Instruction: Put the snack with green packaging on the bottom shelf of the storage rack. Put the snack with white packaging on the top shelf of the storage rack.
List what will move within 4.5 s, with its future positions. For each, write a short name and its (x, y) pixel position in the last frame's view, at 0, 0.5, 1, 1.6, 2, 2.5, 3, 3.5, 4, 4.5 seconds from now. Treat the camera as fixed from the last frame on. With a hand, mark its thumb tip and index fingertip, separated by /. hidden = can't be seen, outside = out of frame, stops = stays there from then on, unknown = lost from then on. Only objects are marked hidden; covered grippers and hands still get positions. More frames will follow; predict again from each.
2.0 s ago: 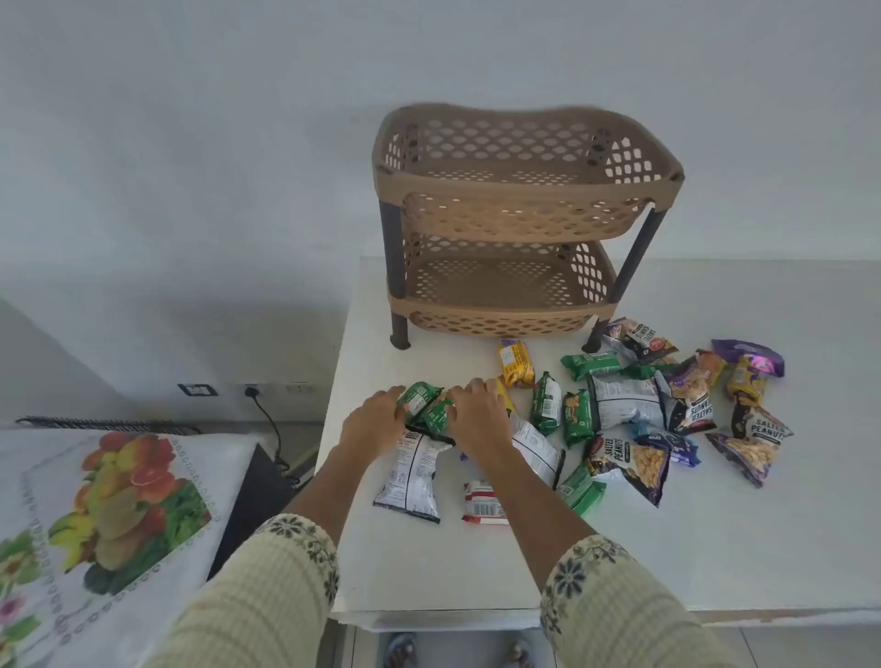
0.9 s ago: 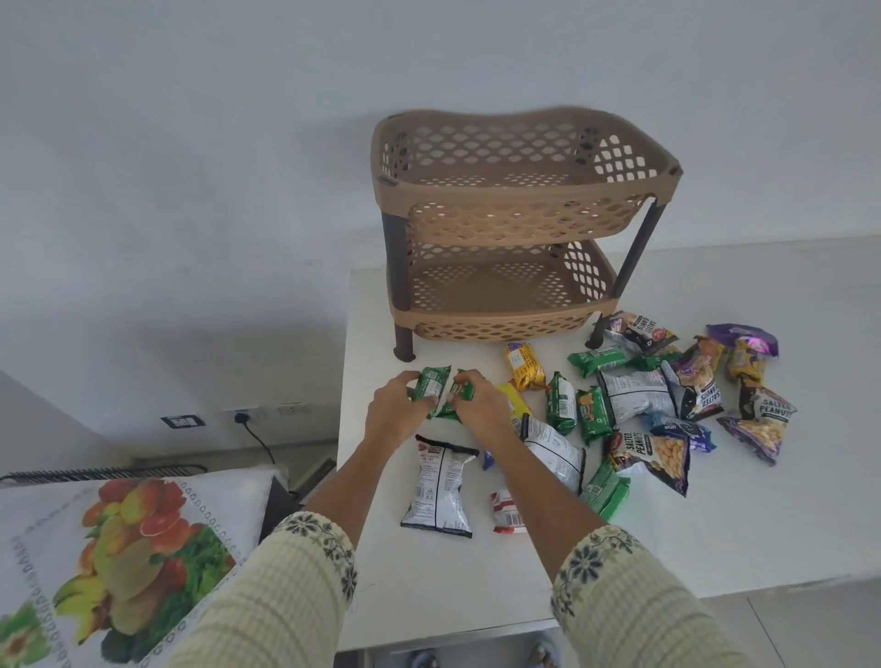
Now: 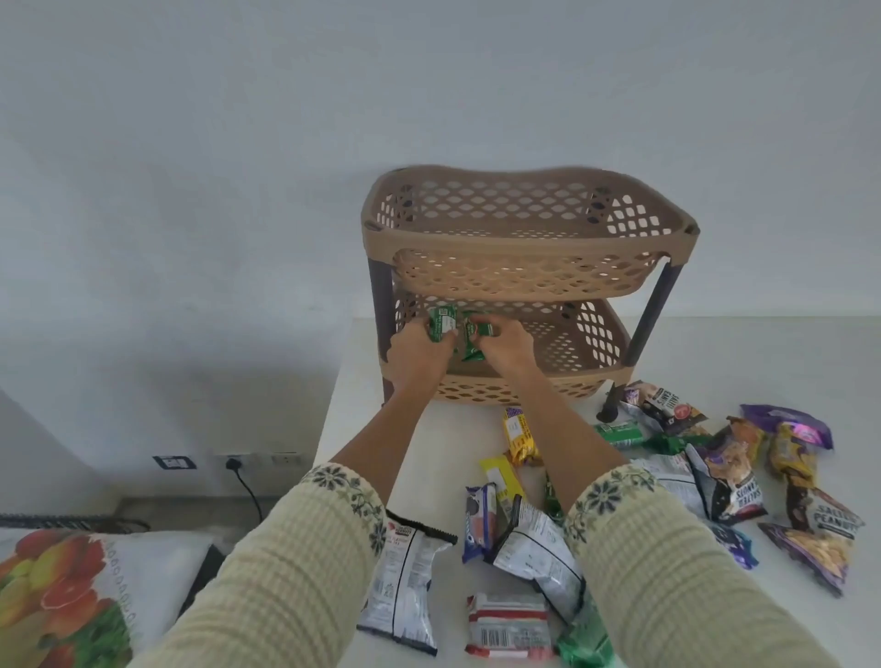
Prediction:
white snack bag with black edges: (403, 581) (403, 581) (403, 581) (403, 581) (403, 581) (403, 581) (412, 563) (412, 521) (437, 382) (430, 205)
white snack bag with black edges: (540, 555) (540, 555) (540, 555) (540, 555) (540, 555) (540, 555) (523, 543) (524, 523) (513, 413) (508, 240)
left hand: (452, 327)/(439, 322) (438, 332)/(433, 327) (426, 327)/(421, 321) (456, 341)/(456, 316) (465, 405)/(471, 373) (446, 512)/(413, 465) (444, 585)/(370, 513) (435, 534)/(379, 486) (464, 379)/(399, 343) (452, 184)/(392, 159)
right hand: (474, 335)/(470, 316) (467, 331)/(457, 317) (467, 323)/(454, 315) (466, 352)/(466, 330) (482, 400)/(481, 374) (485, 520)/(495, 472) (499, 578)/(519, 494) (518, 537)/(518, 496) (504, 391)/(510, 370) (494, 205)/(507, 185)

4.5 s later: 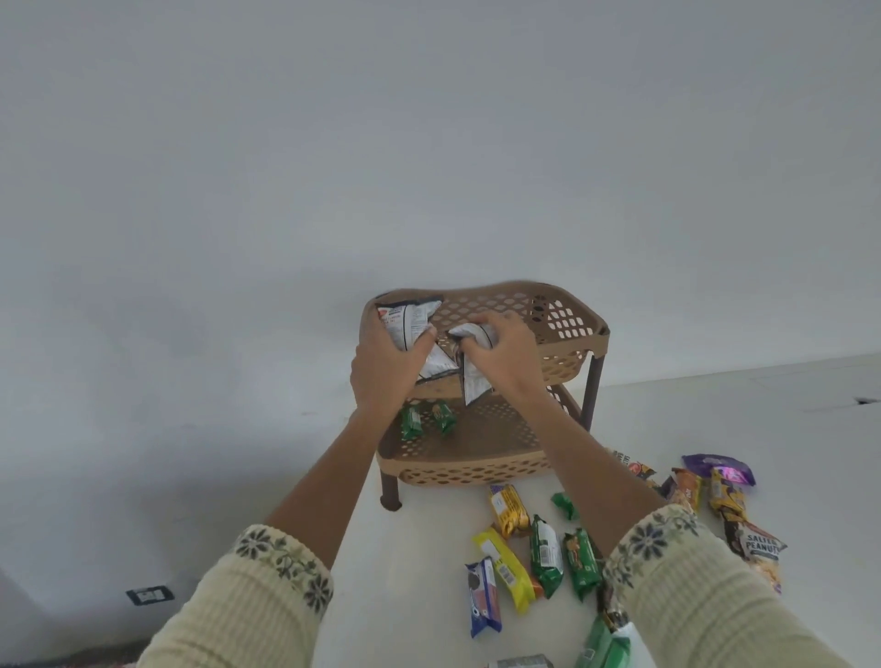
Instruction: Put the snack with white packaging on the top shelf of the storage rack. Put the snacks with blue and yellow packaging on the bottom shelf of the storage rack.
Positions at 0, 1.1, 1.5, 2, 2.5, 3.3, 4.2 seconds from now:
white snack bag with black edges: (475, 358) (456, 335) stops
blue and pink biscuit packet: (483, 595) (483, 595) (483, 595) (483, 595) (483, 595) (466, 568) (464, 418)
long yellow biscuit packet: (505, 567) (505, 567) (505, 567) (505, 567) (505, 567) (505, 562) (496, 422)
left hand: (432, 328)/(387, 310) (424, 314)/(388, 287) (425, 295)/(406, 281) (449, 365)/(457, 351) (481, 571)/(460, 550) (489, 572)/(456, 557) (476, 419)/(459, 412)
right hand: (463, 339)/(469, 321) (443, 308)/(449, 312) (459, 301)/(461, 301) (477, 343)/(465, 323) (499, 540)/(487, 519) (510, 593)/(502, 568) (496, 435)/(491, 422)

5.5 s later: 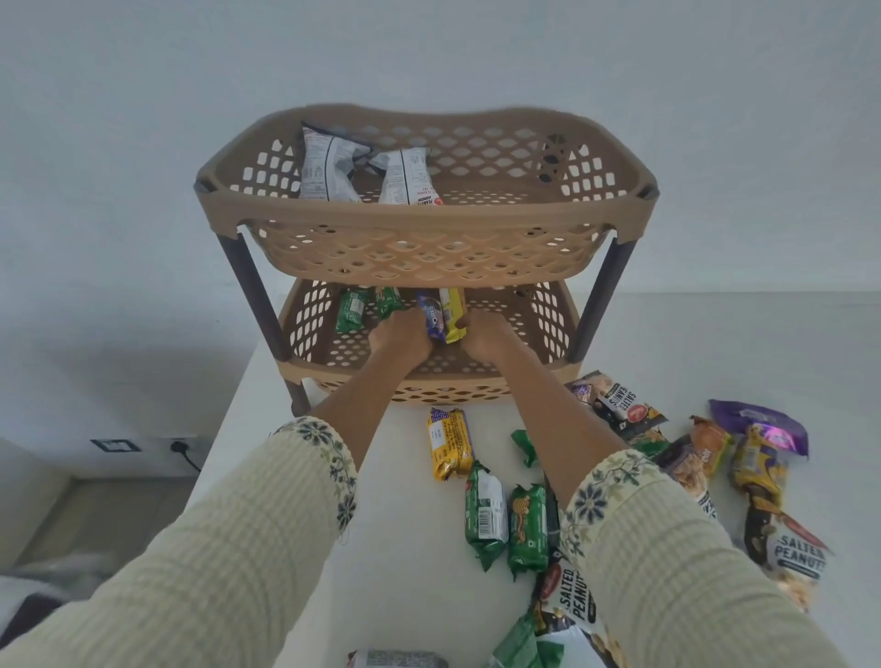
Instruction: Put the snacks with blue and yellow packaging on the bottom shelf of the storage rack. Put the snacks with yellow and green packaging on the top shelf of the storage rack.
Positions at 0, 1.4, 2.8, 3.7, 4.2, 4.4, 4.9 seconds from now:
golden yellow biscuit packet: (450, 443) (450, 444) (300, 84) (422, 163) (452, 182) stops
green biscuit packet with white label: (486, 514) (471, 504) (419, 159) (490, 162) (515, 179) stops
left hand: (419, 337)/(417, 329) (435, 496)/(451, 435) (354, 139)/(349, 89) (466, 174)/(470, 149) (455, 147)/(465, 109) (469, 116)/(469, 86) (529, 252)/(566, 212)
right hand: (465, 338)/(461, 330) (463, 530)/(470, 473) (367, 164)/(424, 79) (480, 156)/(486, 118) (508, 140)/(499, 118) (532, 125)/(520, 102) (598, 220)/(562, 172)

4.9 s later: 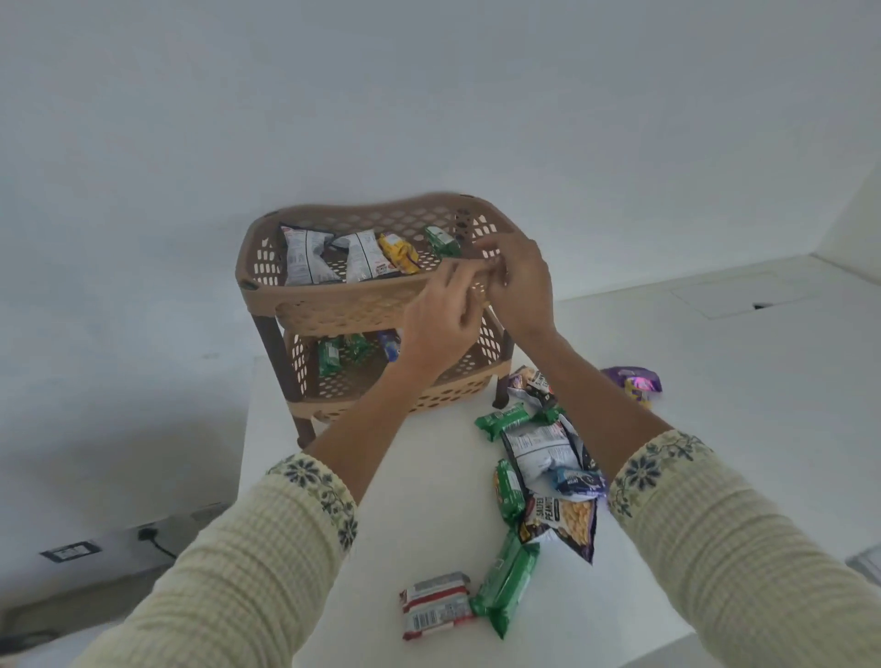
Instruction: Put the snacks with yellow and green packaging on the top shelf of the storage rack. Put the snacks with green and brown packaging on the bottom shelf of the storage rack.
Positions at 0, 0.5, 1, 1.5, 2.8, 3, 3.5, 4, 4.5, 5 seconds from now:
long green biscuit packet: (505, 581) (505, 581) (521, 578) (521, 564) (430, 378) (418, 363) (412, 351) (420, 351) (449, 353) (453, 345)
brown salted peanuts bag: (560, 522) (560, 522) (534, 511) (544, 511) (451, 359) (433, 334) (432, 335) (437, 336) (446, 331) (446, 331)
left hand: (470, 296)/(485, 272) (494, 485)/(489, 451) (544, 595)/(499, 524) (516, 586)/(492, 534) (441, 373)/(415, 348) (426, 362)/(401, 341) (418, 346)/(394, 328) (427, 348)/(401, 328) (440, 339)/(424, 321) (449, 371)/(440, 364)
right hand: (502, 273)/(478, 249) (511, 439)/(498, 417) (531, 512)/(536, 484) (573, 549)/(552, 503) (461, 374)/(458, 341) (439, 342)/(441, 316) (435, 339)/(446, 312) (448, 357)/(440, 348) (437, 325)/(435, 338) (452, 353)/(449, 327)

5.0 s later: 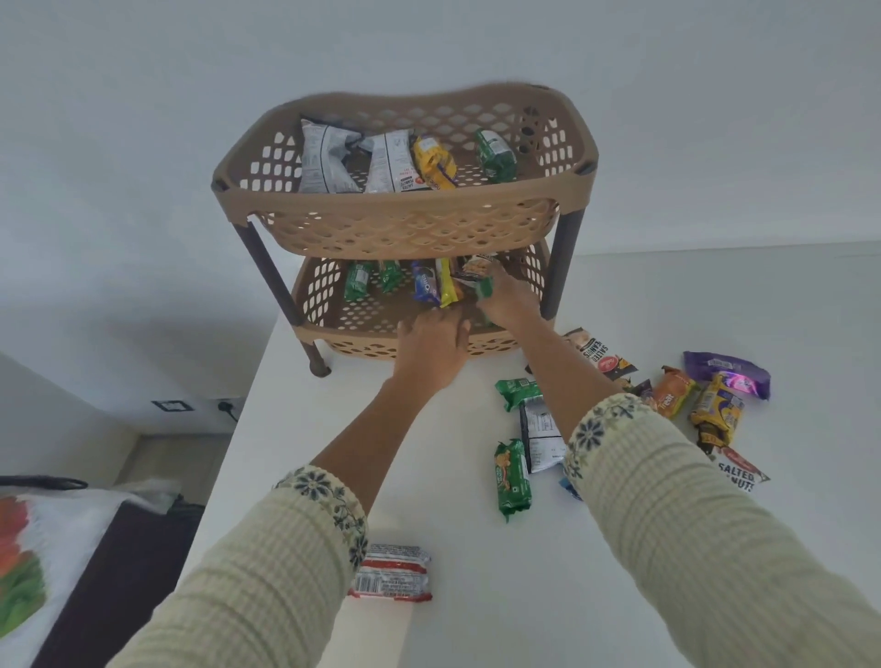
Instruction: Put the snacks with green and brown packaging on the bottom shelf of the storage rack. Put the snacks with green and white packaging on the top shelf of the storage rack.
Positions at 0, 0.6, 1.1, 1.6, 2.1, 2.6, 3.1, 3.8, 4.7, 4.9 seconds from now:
long green biscuit packet: (483, 291) (497, 299) (508, 306) stops
green biscuit packet with orange print: (512, 479) (512, 479) (512, 479) (512, 459) (467, 383) (425, 193) (451, 126) (459, 198) stops
white snack bag with black edges: (541, 435) (541, 435) (541, 435) (539, 439) (531, 401) (504, 261) (500, 96) (489, 170) stops
left hand: (463, 323)/(459, 312) (445, 378)/(452, 312) (495, 441)/(471, 414) (517, 482)/(511, 435) (481, 403)/(463, 355) (440, 211)/(394, 141) (458, 131)/(435, 86) (439, 146)/(441, 156) (489, 381)/(506, 364) (481, 429)/(495, 411)
right hand: (481, 301)/(487, 268) (492, 310)/(493, 297) (526, 409)/(520, 371) (553, 465)/(536, 406) (519, 408)/(526, 374) (493, 240)/(507, 224) (492, 71)/(538, 46) (493, 136)/(510, 146) (581, 370)/(582, 342) (562, 450)/(564, 416)

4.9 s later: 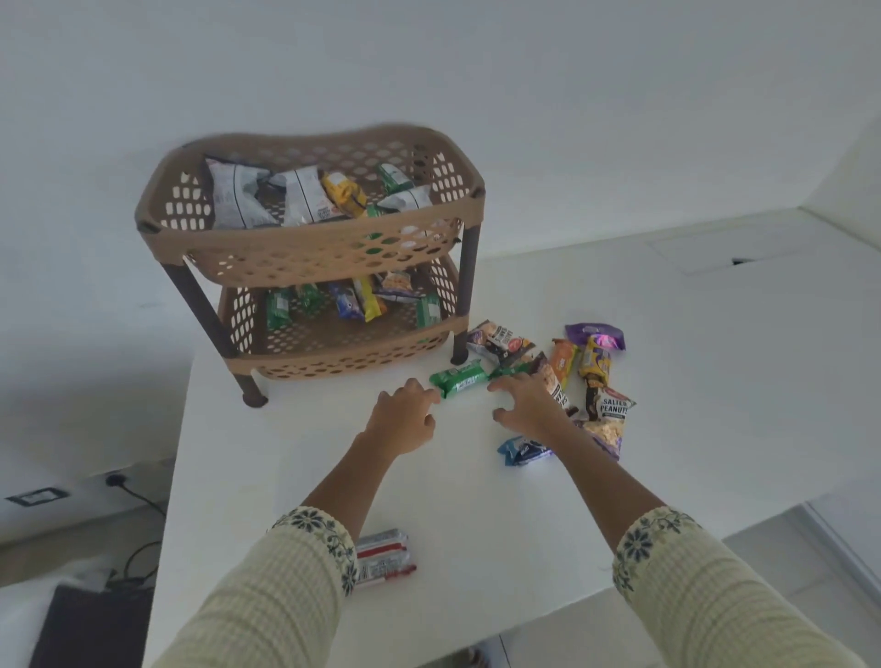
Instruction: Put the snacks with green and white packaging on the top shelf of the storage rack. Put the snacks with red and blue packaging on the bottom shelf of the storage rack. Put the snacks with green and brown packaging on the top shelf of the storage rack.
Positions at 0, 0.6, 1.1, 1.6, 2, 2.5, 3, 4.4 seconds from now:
red and white biscuit packet: (381, 558) (381, 558) (382, 568) (381, 511) (368, 395) (347, 294) (372, 330) (364, 332)
blue Oreo packet: (524, 450) (524, 450) (482, 481) (469, 462) (431, 396) (398, 291) hidden (407, 321)
bright green biscuit packet: (458, 379) (458, 379) (458, 379) (458, 379) (458, 379) (458, 379) hidden (481, 375)
left hand: (429, 415)/(436, 398) (411, 499)/(400, 472) (404, 615)/(390, 527) (391, 530)/(363, 502) (385, 402)/(350, 389) (362, 300)/(334, 309) (372, 320)/(354, 322) (473, 399)/(474, 366)
right hand: (496, 416)/(491, 390) (498, 484)/(488, 439) (481, 493)/(478, 447) (472, 468)/(478, 447) (426, 393)/(437, 375) (397, 294)/(409, 279) (397, 314)/(403, 292) (539, 408)/(541, 371)

